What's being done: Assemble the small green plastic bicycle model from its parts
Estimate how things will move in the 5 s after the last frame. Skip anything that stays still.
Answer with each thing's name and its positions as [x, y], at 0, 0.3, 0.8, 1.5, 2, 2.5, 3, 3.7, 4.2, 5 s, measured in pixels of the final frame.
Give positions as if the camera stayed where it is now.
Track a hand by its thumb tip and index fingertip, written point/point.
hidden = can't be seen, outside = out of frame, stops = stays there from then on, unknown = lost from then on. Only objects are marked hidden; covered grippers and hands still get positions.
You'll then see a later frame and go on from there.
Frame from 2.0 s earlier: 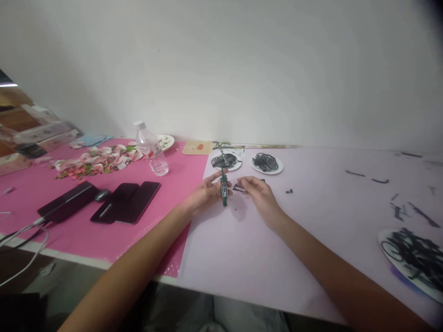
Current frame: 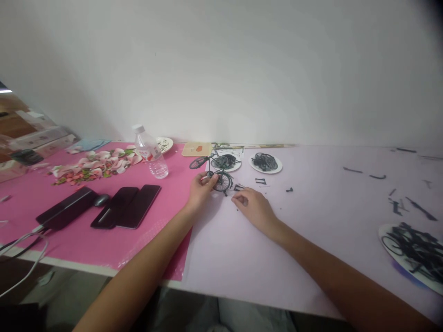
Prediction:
green plastic bicycle model: [214, 172] [211, 169] [213, 168] [218, 172] [222, 172] [222, 172] [224, 172] [226, 172] [223, 173] [219, 173]
left hand: [218, 174]/[212, 174] [217, 174]/[208, 171] [220, 175]/[211, 175] [226, 180]/[214, 180] [221, 181]/[216, 179] [219, 181]/[215, 181] [219, 182]/[216, 183] [221, 181]/[217, 179] [228, 181]/[217, 181] [227, 179]/[218, 180]
right hand: [234, 199]/[233, 201] [234, 196]/[239, 199] [235, 191]/[233, 191] [235, 191]/[232, 191] [233, 193]/[232, 193] [233, 195]/[232, 194] [232, 194]/[231, 194] [233, 193]/[233, 192] [238, 189]/[240, 186] [241, 187]/[239, 186]

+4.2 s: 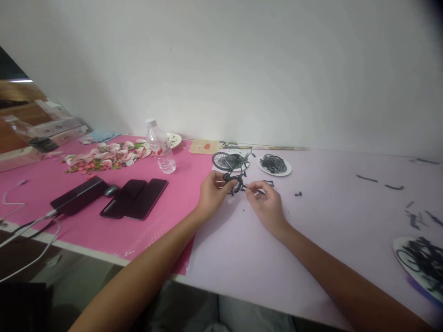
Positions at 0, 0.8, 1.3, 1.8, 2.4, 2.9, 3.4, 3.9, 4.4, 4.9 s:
left hand: [236, 180]/[226, 179] [235, 179]/[226, 179] [236, 180]/[226, 178] [240, 183]/[231, 178] [241, 185]/[235, 179] [241, 187]/[236, 181] [242, 186]/[234, 181] [242, 186]/[234, 181] [239, 182]/[228, 179] [240, 187]/[238, 186]
right hand: [247, 189]/[249, 187] [250, 187]/[247, 186] [246, 188]/[259, 182] [246, 188]/[259, 181] [245, 187]/[257, 183] [244, 189]/[254, 184] [244, 188]/[254, 184] [244, 188]/[253, 185] [245, 186]/[245, 184] [249, 183]/[247, 185]

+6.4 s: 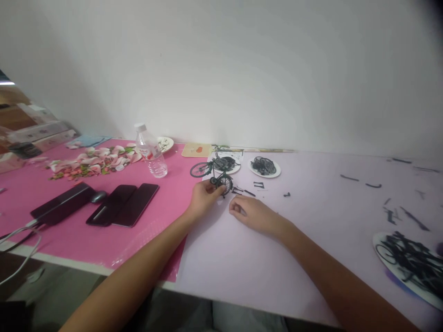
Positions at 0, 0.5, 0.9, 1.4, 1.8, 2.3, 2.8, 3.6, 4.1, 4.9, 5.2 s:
green plastic bicycle model: [214, 174] [215, 175] [215, 176] [220, 179] stops
left hand: [226, 187]/[223, 187] [229, 188]/[225, 188] [229, 190]/[225, 188] [233, 195]/[230, 192] [233, 194]/[230, 193] [233, 194]/[229, 194] stops
right hand: [233, 211]/[234, 214] [231, 210]/[230, 211] [235, 203]/[232, 205] [238, 193]/[236, 195] [236, 193]/[234, 195] [236, 193]/[235, 199] [235, 195]/[233, 199] [236, 195]/[233, 193] [236, 195]/[234, 193] [236, 194]/[239, 204] [234, 194]/[237, 204]

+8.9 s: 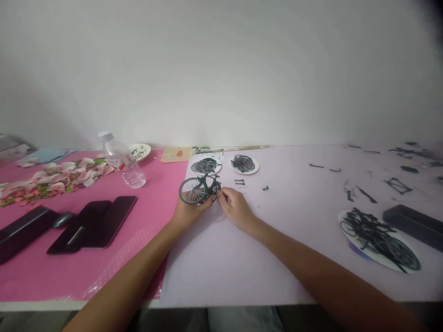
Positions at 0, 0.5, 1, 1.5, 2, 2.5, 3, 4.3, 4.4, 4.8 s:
green plastic bicycle model: [202, 189] [202, 189] [202, 188] [200, 183] [199, 185] [197, 184] [192, 183] [188, 182] [188, 182] [192, 185]
black U-shaped bicycle stand part: [239, 182] [239, 182] [239, 182] [239, 182] [239, 182] [239, 182] [239, 182] [207, 199] [208, 199] [211, 197]
left hand: [215, 197]/[213, 192] [215, 197]/[213, 192] [215, 196]/[212, 191] [207, 187]/[207, 189] [206, 188]/[206, 190] [202, 188]/[200, 190] [195, 188]/[194, 187] [195, 184]/[191, 183] [195, 185]/[191, 183] [200, 188]/[195, 185]
right hand: [219, 192]/[222, 203] [219, 192]/[222, 201] [219, 192]/[223, 203] [225, 184]/[227, 192] [220, 187]/[223, 198] [226, 183]/[221, 190] [242, 181]/[239, 177] [213, 203]/[209, 202] [214, 202]/[210, 201] [218, 200]/[213, 201]

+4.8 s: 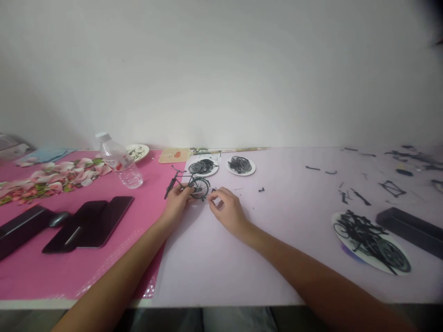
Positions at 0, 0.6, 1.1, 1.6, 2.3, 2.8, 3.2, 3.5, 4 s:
black U-shaped bicycle stand part: [206, 197] [208, 198] [208, 197] [203, 200] [197, 207] [203, 204] [207, 198] stops
left hand: [195, 188]/[191, 186] [199, 190]/[196, 188] [199, 191]/[195, 189] [198, 191]/[194, 189] [199, 197]/[195, 197] [199, 191]/[195, 191] stops
right hand: [213, 201]/[208, 202] [215, 201]/[210, 204] [214, 199]/[210, 205] [209, 204]/[205, 204] [201, 216]/[199, 221] [207, 209]/[205, 213] [213, 203]/[208, 206] stops

